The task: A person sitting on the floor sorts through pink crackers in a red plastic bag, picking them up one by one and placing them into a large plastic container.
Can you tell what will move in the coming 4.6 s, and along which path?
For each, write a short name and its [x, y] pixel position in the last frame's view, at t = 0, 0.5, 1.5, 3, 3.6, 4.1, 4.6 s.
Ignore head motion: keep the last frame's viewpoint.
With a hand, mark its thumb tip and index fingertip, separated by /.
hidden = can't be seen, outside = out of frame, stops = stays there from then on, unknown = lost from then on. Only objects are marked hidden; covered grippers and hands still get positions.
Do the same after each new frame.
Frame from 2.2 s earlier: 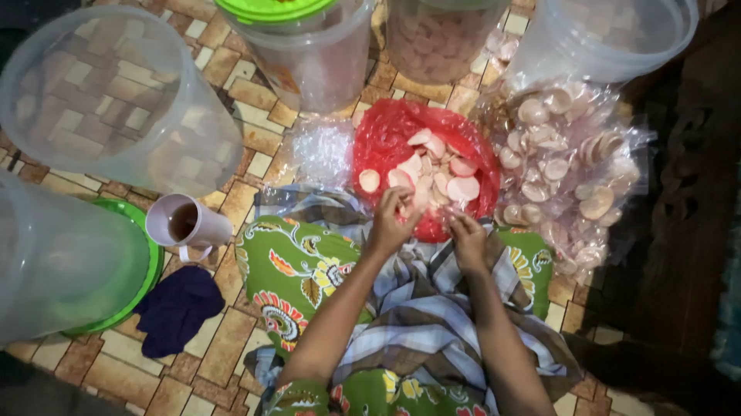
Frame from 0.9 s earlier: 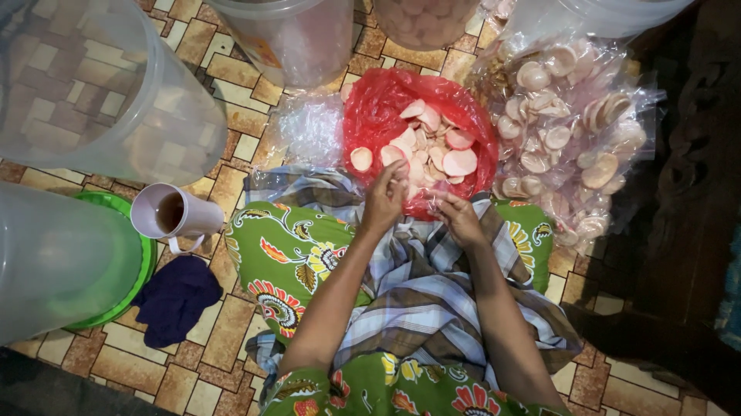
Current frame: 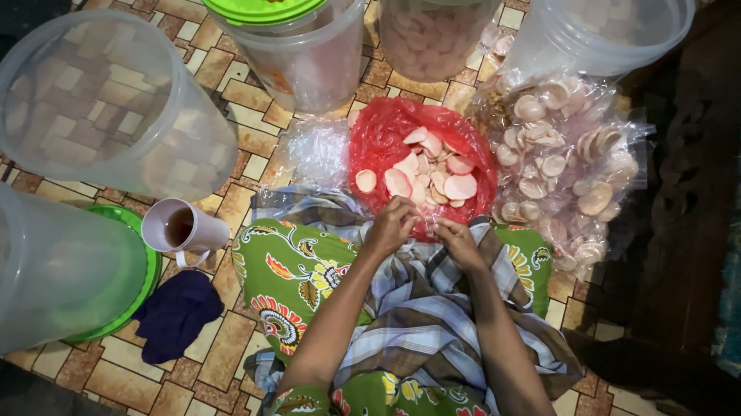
small clear plastic bag: [425, 220] [420, 220] [403, 199] [400, 199] [416, 213] stops
left hand: [417, 221]/[419, 216] [411, 214]/[410, 210] [392, 196]/[392, 193] [392, 198]/[392, 195] [405, 212]/[409, 208] [407, 216]/[409, 211] [412, 219]/[412, 214]
right hand: [431, 224]/[429, 214] [432, 224]/[430, 214] [444, 206]/[444, 197] [422, 215]/[424, 204] [446, 215]/[449, 205] [449, 215]/[450, 206] [444, 218]/[444, 208]

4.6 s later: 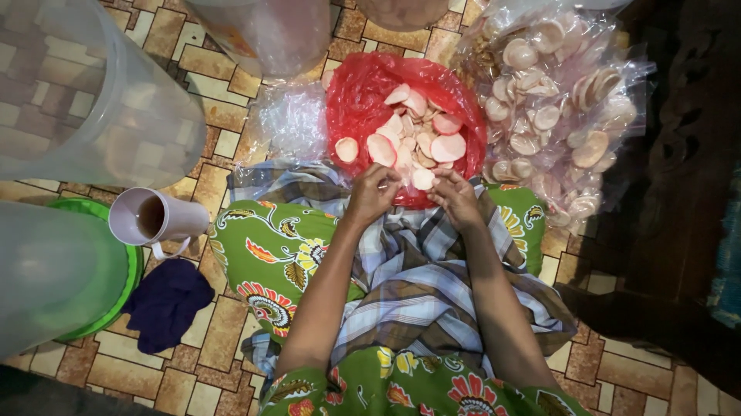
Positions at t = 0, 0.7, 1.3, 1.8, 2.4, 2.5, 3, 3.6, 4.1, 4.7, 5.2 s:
right hand: [435, 182]/[435, 171] [440, 179]/[440, 169] [430, 182]/[433, 169] [421, 186]/[423, 173] [420, 188]/[420, 177] [417, 190]/[419, 179] [415, 193]/[419, 178] [418, 190]/[420, 183] [425, 181]/[426, 179] [427, 172]/[426, 156] [425, 172]/[427, 166]

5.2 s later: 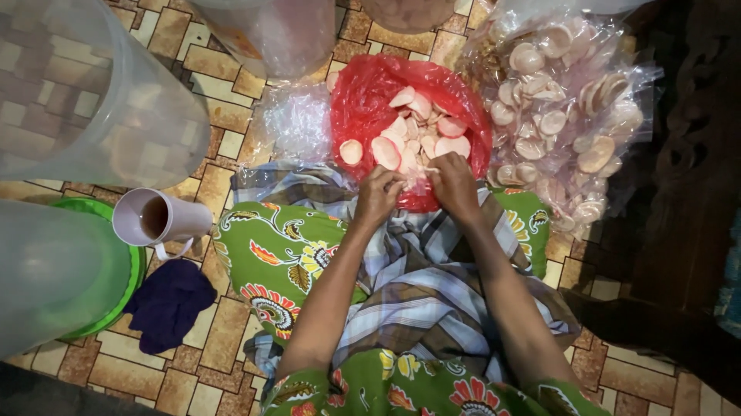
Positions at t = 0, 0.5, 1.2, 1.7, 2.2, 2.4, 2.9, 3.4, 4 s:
round pale pink cracker: [428, 169] [430, 180] [419, 185] [415, 185] [419, 182] [419, 184] [415, 185] [417, 188] [411, 191]
left hand: [404, 184]/[406, 180] [407, 186]/[408, 181] [415, 199]/[416, 178] [418, 203]/[416, 176] [412, 190]/[406, 168] [405, 189]/[402, 175] [400, 185]/[400, 175] stops
right hand: [429, 174]/[430, 168] [439, 181]/[445, 178] [426, 188]/[432, 182] [421, 195]/[427, 177] [429, 188]/[433, 176] [435, 187]/[434, 179] [429, 193]/[434, 186] [429, 190]/[435, 186] [423, 193]/[430, 184]

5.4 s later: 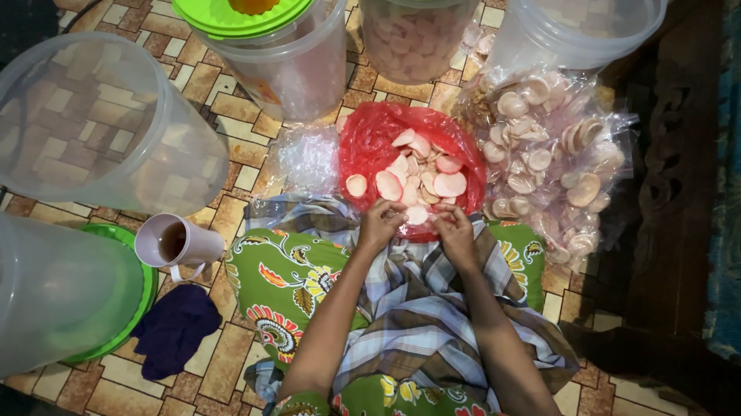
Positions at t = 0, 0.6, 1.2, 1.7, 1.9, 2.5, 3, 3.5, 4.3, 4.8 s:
small clear plastic bag: [417, 220] [414, 223] [412, 224] [408, 220] [387, 199] [377, 192] [403, 211] [410, 219] stops
round pale pink cracker: [417, 215] [412, 221] [408, 221] [405, 218] [382, 197] [372, 190] [400, 209] [406, 217] [408, 217] [407, 223]
round pale pink cracker: hidden hidden hidden hidden hidden [413, 207] [435, 212] [429, 216] [422, 213] [417, 220]
left hand: [406, 219]/[405, 207] [418, 238]/[419, 215] [417, 235]/[417, 214] [414, 230]/[413, 207] [395, 208]/[386, 187] [388, 197]/[372, 178] [409, 223]/[407, 200] [412, 231]/[415, 207] [414, 231]/[415, 208] [416, 235]/[418, 206]
right hand: [431, 216]/[436, 204] [428, 220]/[434, 204] [425, 222]/[428, 206] [430, 217]/[436, 195] [439, 199]/[439, 189] [403, 215]/[410, 210] [437, 211]/[443, 205] [434, 216]/[437, 210] [430, 215]/[428, 209] [426, 218]/[425, 211]

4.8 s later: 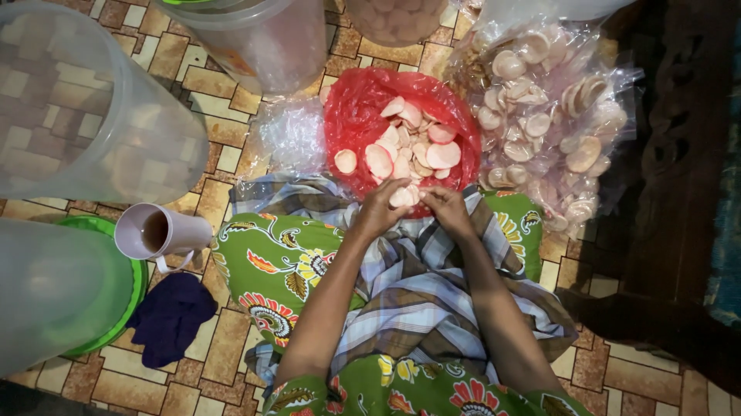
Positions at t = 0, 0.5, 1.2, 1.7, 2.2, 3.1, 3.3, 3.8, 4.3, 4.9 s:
round pale pink cracker: [401, 199] [395, 193] [399, 201] [398, 209] [399, 210] [405, 198] [408, 197] [412, 189] stops
round pale pink cracker: [411, 194] [402, 188] [402, 196] [400, 205] [401, 206] [408, 194] [410, 194] [412, 187] stops
left hand: [411, 212]/[412, 181] [404, 207]/[402, 174] [397, 188]/[394, 172] [396, 194]/[394, 175] [396, 190]/[393, 171] [396, 188]/[390, 171] [399, 192]/[392, 174] [394, 184]/[387, 173] [394, 182]/[385, 171] [396, 189]/[389, 172]
right hand: [421, 192]/[419, 185] [414, 197]/[413, 182] [413, 199]/[412, 189] [409, 205]/[409, 197] [407, 202]/[414, 201] [415, 196]/[422, 187] [419, 191]/[427, 184] [426, 190]/[430, 184] [426, 185]/[428, 183] [428, 186]/[433, 175]

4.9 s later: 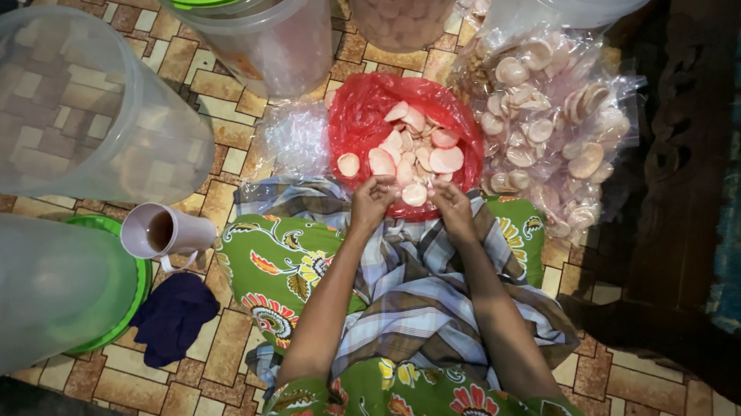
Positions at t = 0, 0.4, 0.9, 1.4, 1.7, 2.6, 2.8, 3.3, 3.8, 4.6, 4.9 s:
small clear plastic bag: [413, 194] [418, 194] [416, 195] [420, 192] [422, 191] [598, 113] [595, 110] hidden hidden hidden hidden
left hand: [398, 194]/[391, 177] [404, 195]/[396, 176] [400, 191]/[398, 186] [402, 202]/[398, 185] [402, 200]/[396, 184] [355, 197]/[354, 191] [283, 235]/[281, 229] [266, 374]/[246, 362] [276, 383]/[262, 360] [269, 368]/[254, 348] [254, 364]/[239, 350]
right hand: [429, 192]/[434, 181] [435, 189]/[438, 185] [432, 189]/[432, 186] [439, 186]/[440, 186] [445, 187]/[447, 185] [584, 115]/[610, 100] [569, 140]/[610, 120] [422, 246]/[421, 231] [410, 263]/[406, 253] [413, 275]/[410, 266] [411, 276]/[407, 268]

